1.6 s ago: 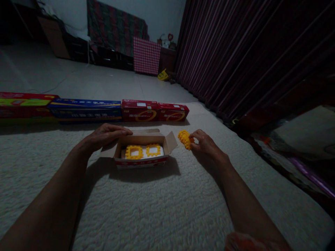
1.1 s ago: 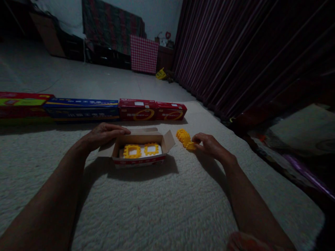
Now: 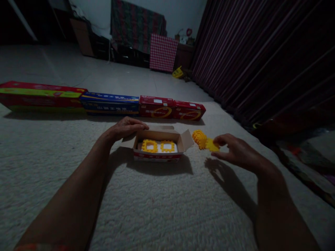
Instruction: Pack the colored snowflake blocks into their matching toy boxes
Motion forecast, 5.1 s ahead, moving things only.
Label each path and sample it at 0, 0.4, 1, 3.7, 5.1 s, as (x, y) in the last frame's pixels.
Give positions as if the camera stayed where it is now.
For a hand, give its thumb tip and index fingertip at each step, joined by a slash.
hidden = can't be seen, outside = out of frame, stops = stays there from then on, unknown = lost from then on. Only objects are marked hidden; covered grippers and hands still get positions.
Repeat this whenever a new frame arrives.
yellow solid square snowflake block: (212, 145) (168, 138) (168, 146) stops
yellow solid square snowflake block: (202, 141) hidden hidden (164, 135) (144, 146)
right hand: (210, 151)/(213, 144) (170, 145)/(168, 138) (176, 144)/(174, 140) (165, 145)/(165, 138) (144, 148)/(147, 156)

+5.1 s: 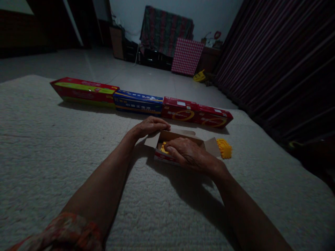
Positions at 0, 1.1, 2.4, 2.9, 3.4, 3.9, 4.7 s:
yellow solid square snowflake block: hidden (226, 151) hidden (192, 144) (192, 147) (189, 151) (188, 152)
right hand: (168, 149)/(168, 157) (236, 148)/(231, 142) unknown

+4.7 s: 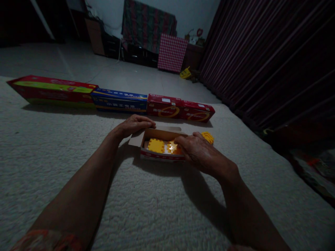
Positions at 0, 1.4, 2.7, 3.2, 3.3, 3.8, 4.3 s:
yellow square frame snowflake block: hidden hidden hidden (205, 138) (205, 138) (162, 137) (154, 143)

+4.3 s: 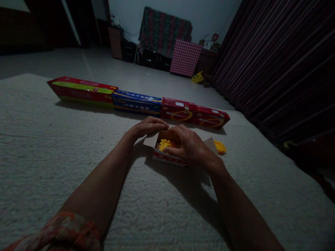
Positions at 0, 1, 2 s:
yellow square frame snowflake block: (220, 146) hidden (174, 141)

